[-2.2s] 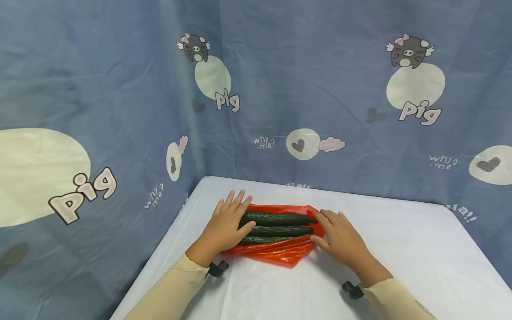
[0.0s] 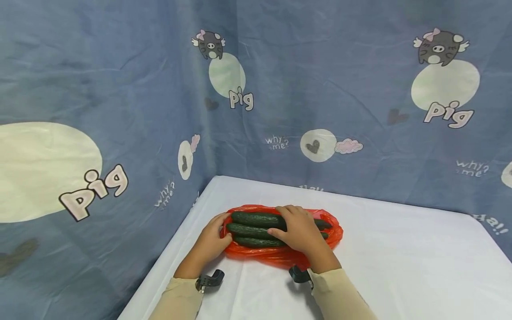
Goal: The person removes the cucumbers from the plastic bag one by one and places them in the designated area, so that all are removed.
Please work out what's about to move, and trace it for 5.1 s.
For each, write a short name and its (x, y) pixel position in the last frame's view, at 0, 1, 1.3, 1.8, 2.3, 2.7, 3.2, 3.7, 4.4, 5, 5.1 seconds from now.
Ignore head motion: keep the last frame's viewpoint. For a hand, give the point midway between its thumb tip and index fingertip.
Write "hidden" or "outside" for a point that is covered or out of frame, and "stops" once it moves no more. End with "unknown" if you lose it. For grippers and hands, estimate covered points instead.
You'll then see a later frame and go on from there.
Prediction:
dark green cucumber: (278, 220) (279, 220) (280, 219) (285, 217) (300, 221) (315, 221) (331, 224) (346, 227) (372, 231) (388, 237) (392, 238)
right hand: (264, 219) (263, 223) (265, 223) (272, 218) (285, 221) (301, 220) (314, 222) (330, 226) (354, 229) (370, 234) (372, 234)

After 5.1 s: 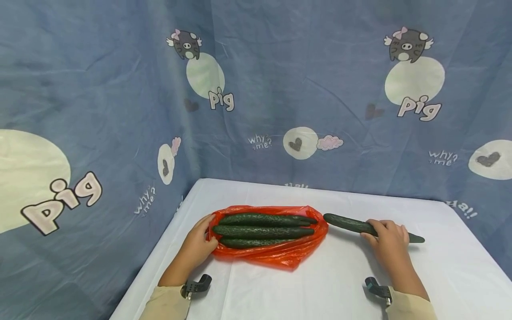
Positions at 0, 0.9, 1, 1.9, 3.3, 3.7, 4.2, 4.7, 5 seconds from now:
right hand: (356, 227) (360, 233) (360, 233) (351, 228) (279, 219) (260, 222) (243, 229) stops

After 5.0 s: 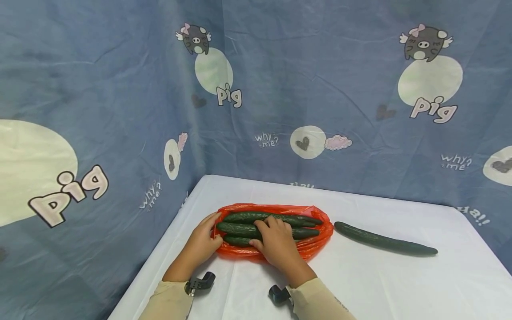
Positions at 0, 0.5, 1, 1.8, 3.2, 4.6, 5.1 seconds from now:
dark green cucumber: (268, 231) (268, 232) (269, 231) (281, 229) (327, 229) (366, 237) (375, 241)
right hand: (245, 231) (246, 230) (246, 230) (265, 224) (305, 226) (341, 233) (348, 236)

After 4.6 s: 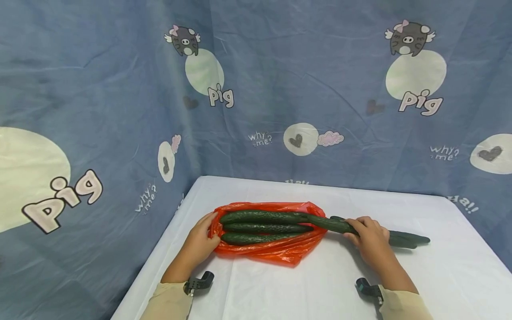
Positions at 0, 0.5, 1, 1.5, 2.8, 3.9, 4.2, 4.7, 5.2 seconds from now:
dark green cucumber: (360, 230) (369, 234) (382, 237) (385, 240) stops
right hand: (336, 227) (343, 229) (355, 232) (359, 236) (351, 230) (287, 219) (276, 218) (260, 216) (249, 217)

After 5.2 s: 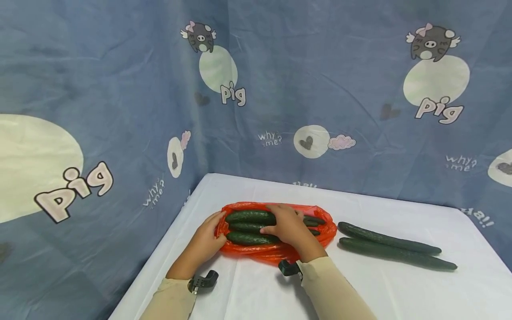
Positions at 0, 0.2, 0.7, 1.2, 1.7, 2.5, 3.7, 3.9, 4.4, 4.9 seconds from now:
dark green cucumber: (275, 218) (275, 217) (275, 218) (275, 219) (275, 219) (275, 219) (286, 222) (290, 223) (297, 226) (308, 230)
right hand: (255, 217) (253, 217) (254, 216) (254, 216) (254, 216) (255, 217) (268, 219) (271, 220) (280, 224) (290, 227)

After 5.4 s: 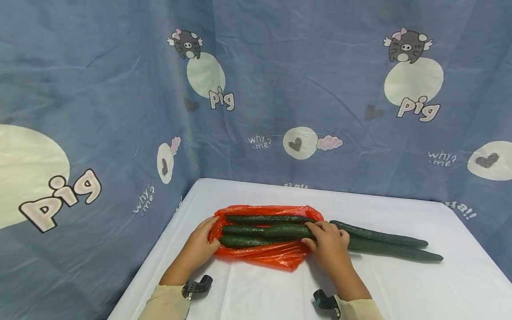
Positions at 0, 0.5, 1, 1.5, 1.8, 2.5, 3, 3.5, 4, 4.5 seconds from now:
dark green cucumber: (312, 234) (325, 237) (336, 241) (350, 245) (361, 247) (375, 250) (382, 254) (389, 258) stops
right hand: (296, 230) (307, 236) (316, 238) (329, 241) (338, 244) (353, 247) (359, 249) (367, 253) (369, 256) (363, 246)

